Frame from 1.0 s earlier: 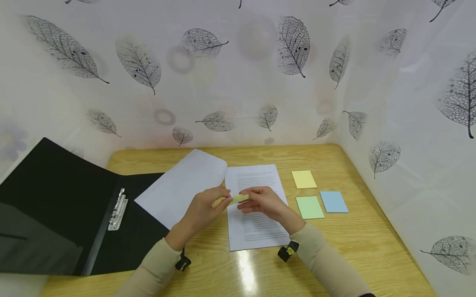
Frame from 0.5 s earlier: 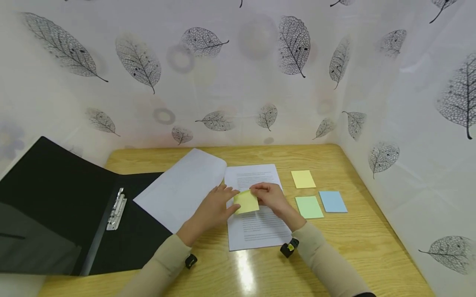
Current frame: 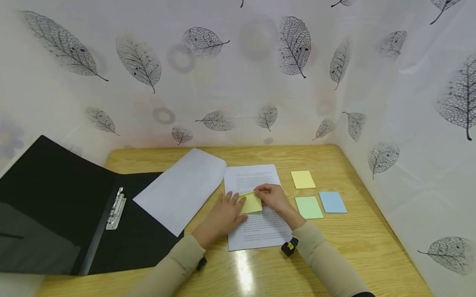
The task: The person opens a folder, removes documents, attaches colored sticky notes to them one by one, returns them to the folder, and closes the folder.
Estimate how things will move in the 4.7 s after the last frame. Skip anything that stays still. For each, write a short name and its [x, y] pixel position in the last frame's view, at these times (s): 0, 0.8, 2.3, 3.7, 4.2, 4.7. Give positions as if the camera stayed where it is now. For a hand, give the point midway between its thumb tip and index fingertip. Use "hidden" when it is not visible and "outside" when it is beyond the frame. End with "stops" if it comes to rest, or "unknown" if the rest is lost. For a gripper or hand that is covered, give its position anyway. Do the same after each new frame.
stapled white printed document: [254, 210] [254, 210] [254, 210] [254, 210] [254, 210] [239, 201]
left hand: [246, 208] [248, 211] [245, 208] [211, 193] [133, 200] [136, 202]
right hand: [254, 193] [253, 196] [254, 203] [267, 200] [267, 201] unknown

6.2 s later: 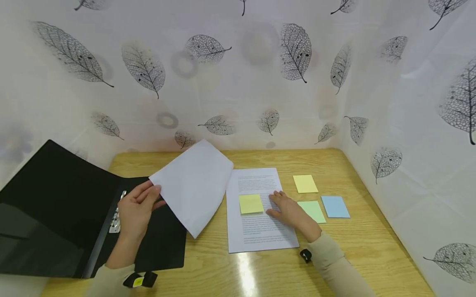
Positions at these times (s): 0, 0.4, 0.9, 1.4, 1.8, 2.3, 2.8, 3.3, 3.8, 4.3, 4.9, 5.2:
stapled white printed document: [242, 205] [244, 205] [254, 208] [258, 209] stops
left hand: [157, 185] [182, 189] [217, 196] [246, 208] [244, 207] [235, 220] stops
right hand: [269, 204] [269, 204] [265, 186] [268, 178] [281, 187] [285, 191] [280, 196] [280, 206] [279, 201] [280, 194] stops

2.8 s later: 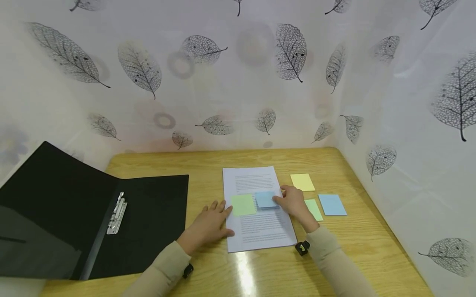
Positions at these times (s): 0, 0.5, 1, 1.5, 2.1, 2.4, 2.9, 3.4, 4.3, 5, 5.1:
right hand: [278, 195] [277, 204] [277, 200] [277, 193] [275, 193] [275, 194] [275, 195] [273, 193] [271, 189] stops

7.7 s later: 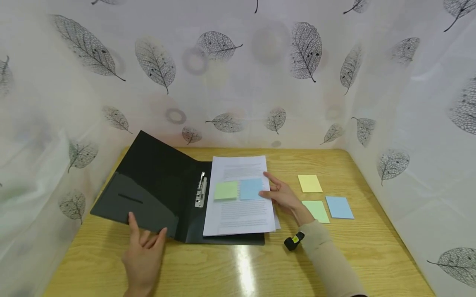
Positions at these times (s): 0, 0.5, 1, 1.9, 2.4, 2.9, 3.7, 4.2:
left hand: [147, 223] [149, 224] [150, 227] [178, 192] [199, 174] [199, 170] [199, 192] [199, 203]
right hand: [262, 183] [259, 184] [255, 182] [254, 184] [255, 184] [255, 186] [254, 187] [255, 191]

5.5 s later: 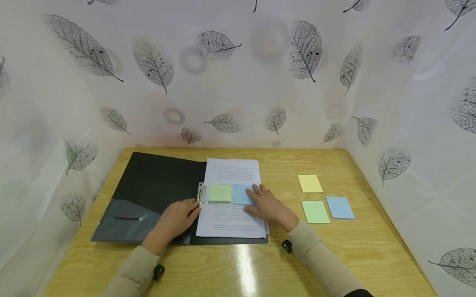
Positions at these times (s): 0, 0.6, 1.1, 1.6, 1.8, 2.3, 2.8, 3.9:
black clip folder: [181, 197] [181, 197] [181, 199] [181, 198] [181, 197] [188, 196] [197, 198] [229, 191]
left hand: [198, 206] [155, 192] [93, 217] [95, 213] [101, 204] [134, 189] [186, 184] [203, 195]

